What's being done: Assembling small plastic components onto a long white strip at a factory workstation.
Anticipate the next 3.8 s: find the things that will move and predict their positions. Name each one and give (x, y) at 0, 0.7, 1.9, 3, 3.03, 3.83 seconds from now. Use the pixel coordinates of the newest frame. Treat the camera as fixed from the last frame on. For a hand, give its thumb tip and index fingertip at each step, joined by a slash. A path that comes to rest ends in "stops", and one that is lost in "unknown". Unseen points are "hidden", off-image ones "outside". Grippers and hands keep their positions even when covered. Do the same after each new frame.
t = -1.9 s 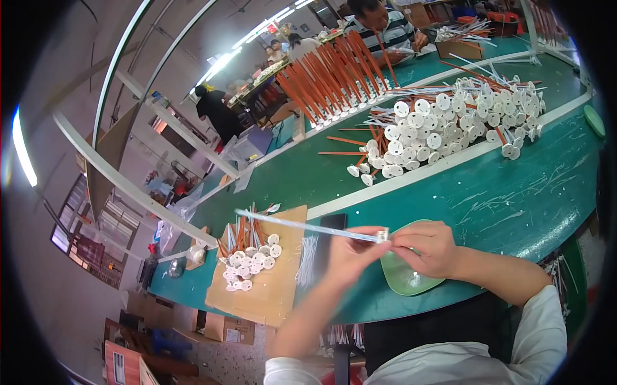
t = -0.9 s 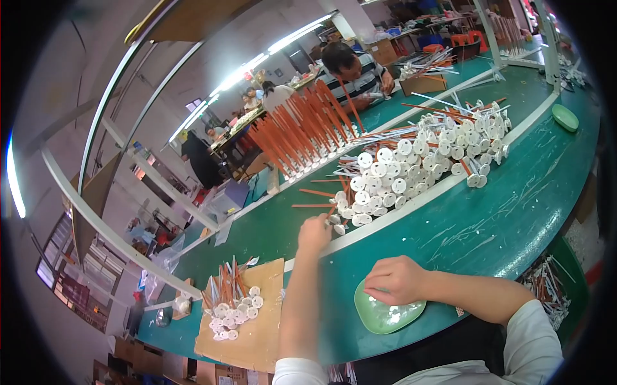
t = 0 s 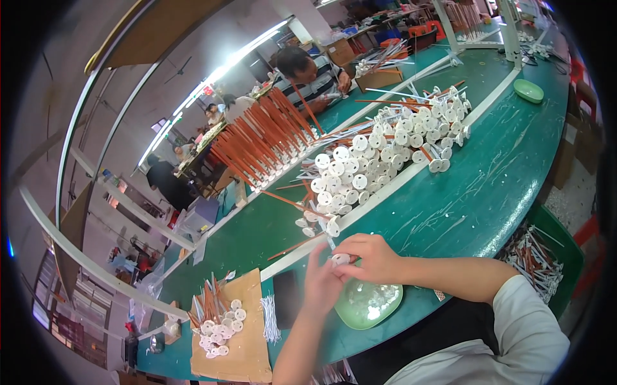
white LED strip with round base: (332, 244) (319, 253) (315, 238) (283, 265) stops
left hand: (330, 261)/(335, 246) (333, 280)/(341, 263) (335, 278)/(344, 265) (329, 269)/(324, 251) (329, 269)/(324, 251) (314, 271)/(314, 252)
right hand: (340, 266)/(333, 252) (348, 276)/(336, 267) (345, 274)/(340, 268) (358, 293)/(356, 293) (358, 292)/(356, 291) (355, 292)/(349, 291)

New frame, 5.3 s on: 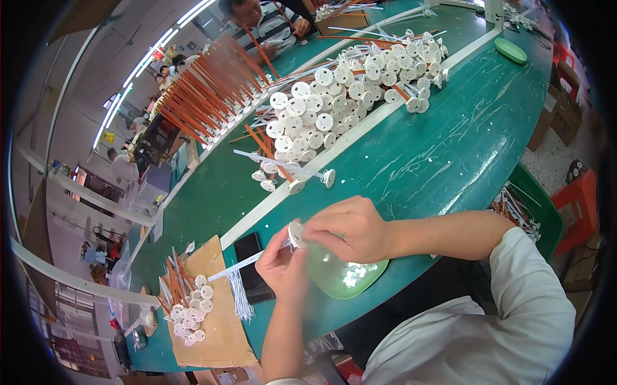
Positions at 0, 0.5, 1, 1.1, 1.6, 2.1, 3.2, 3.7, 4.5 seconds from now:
white LED strip with round base: (253, 260) (252, 266) (194, 254) (196, 255) (204, 260) (210, 265) stops
white LED strip with round base: (286, 167) (286, 167) (286, 167) (286, 167) (283, 165) (246, 217) (257, 213) (261, 212) (225, 226)
left hand: (303, 245)/(285, 224) (305, 248)/(286, 228) (247, 247)/(239, 235) (226, 275)/(221, 263) (225, 260)/(207, 249) (298, 222)/(314, 213) (299, 240)/(315, 218) (297, 243)/(314, 222) (265, 221)/(274, 206)
right hand: (312, 237)/(310, 234) (312, 241)/(310, 238) (315, 219)/(309, 204) (317, 220)/(314, 212) (325, 179)/(331, 170) (317, 241)/(306, 220) (321, 236)/(321, 228) (319, 237)/(321, 235) (337, 276)/(324, 271)

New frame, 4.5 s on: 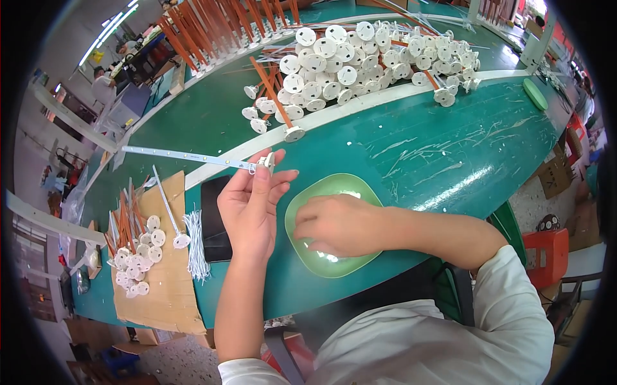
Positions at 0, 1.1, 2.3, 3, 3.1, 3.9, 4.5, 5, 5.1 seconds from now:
white LED strip with round base: (201, 159) (207, 153) (231, 183) (221, 184) (228, 183) (223, 188) (225, 186) (231, 189) (231, 188)
left hand: (255, 163)/(268, 149) (277, 167)/(281, 154) (275, 195)/(279, 164) (287, 192)/(284, 167) (280, 190)/(282, 167) (285, 186)/(280, 163) (278, 186)/(282, 163) (282, 187)/(289, 166) (284, 186)/(290, 167)
right hand: (316, 248)/(304, 239) (327, 250)/(324, 242) (322, 194)/(317, 184) (318, 198)/(313, 189) (313, 196)/(309, 187) (312, 188)/(311, 181) (311, 189)/(311, 182) (313, 188)/(316, 187) (315, 188)/(317, 185)

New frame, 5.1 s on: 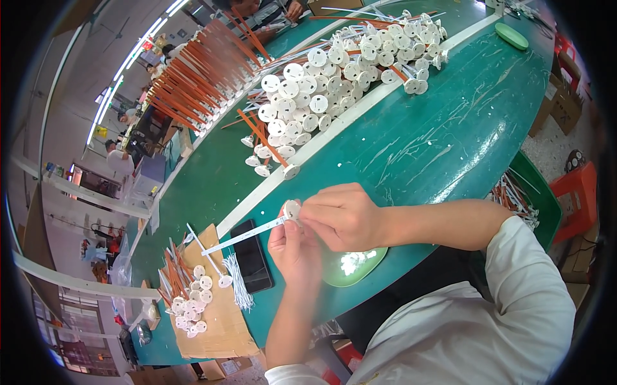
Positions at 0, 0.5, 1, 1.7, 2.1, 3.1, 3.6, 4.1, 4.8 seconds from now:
white LED strip with round base: (249, 234) (199, 224) (204, 234) (210, 247) stops
white LED strip with round base: (266, 142) (266, 142) (266, 142) (277, 171) (234, 195) (259, 205) (236, 212) (239, 220) (259, 218)
left hand: (288, 223)/(291, 203) (229, 227)/(234, 224) (210, 286)/(196, 288) (293, 184)/(286, 174) (296, 229)/(286, 214) (293, 238)/(297, 216) (284, 231)/(283, 212) (296, 230)/(293, 212) (313, 239)/(302, 216)
right hand: (309, 219)/(308, 218) (309, 198)/(306, 185) (317, 187)/(320, 184) (311, 194)/(308, 183) (315, 229)/(304, 226) (311, 231)/(303, 226) (345, 250)/(337, 245) (351, 257)/(343, 255) (321, 235)/(315, 228)

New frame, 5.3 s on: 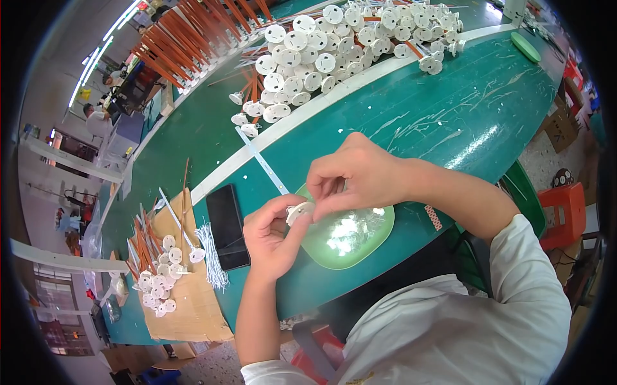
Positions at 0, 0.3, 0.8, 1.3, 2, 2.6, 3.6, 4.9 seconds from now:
white LED strip with round base: (269, 171) (268, 171) (255, 169) (257, 171) (228, 227) (236, 231) hidden (176, 228)
left hand: (304, 214)/(302, 199) (302, 212)/(299, 201) (286, 209)/(282, 199) (277, 214)/(279, 197) (291, 235)/(270, 203) (297, 236)/(273, 209) (181, 261)/(176, 239) (284, 180)/(275, 157)
right hand: (319, 218)/(322, 197) (315, 219)/(312, 197) (309, 208)/(304, 205) (309, 202)/(308, 200) (323, 214)/(313, 207) (321, 217)/(305, 207) (313, 163)/(311, 150) (306, 174)/(291, 161)

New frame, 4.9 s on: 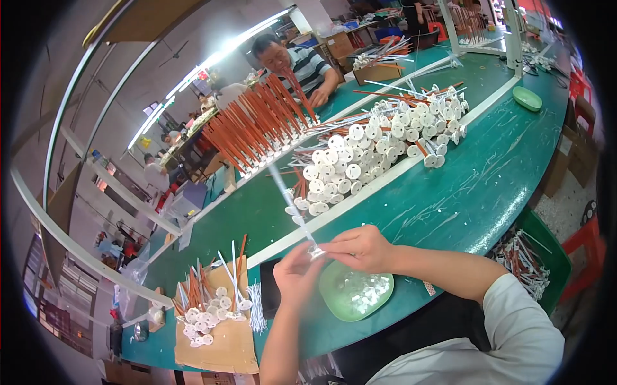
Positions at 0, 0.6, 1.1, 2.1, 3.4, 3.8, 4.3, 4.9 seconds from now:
white LED strip with round base: (294, 210) (297, 236) (296, 234) (301, 242) (306, 246) (304, 245) (304, 245) (299, 245)
left hand: (319, 258)/(314, 242) (335, 273)/(334, 258) (336, 266)/(334, 252) (325, 262)/(325, 251) (329, 270)/(337, 252) (329, 269)/(336, 254) (332, 270)/(331, 262) (330, 274)/(328, 268)
right hand: (333, 255)/(323, 246) (338, 271)/(329, 264) (335, 261)/(328, 258) (351, 279)/(350, 275) (341, 261)/(334, 256) (340, 259)/(335, 252) (341, 271)/(341, 265) (339, 268)/(334, 264)

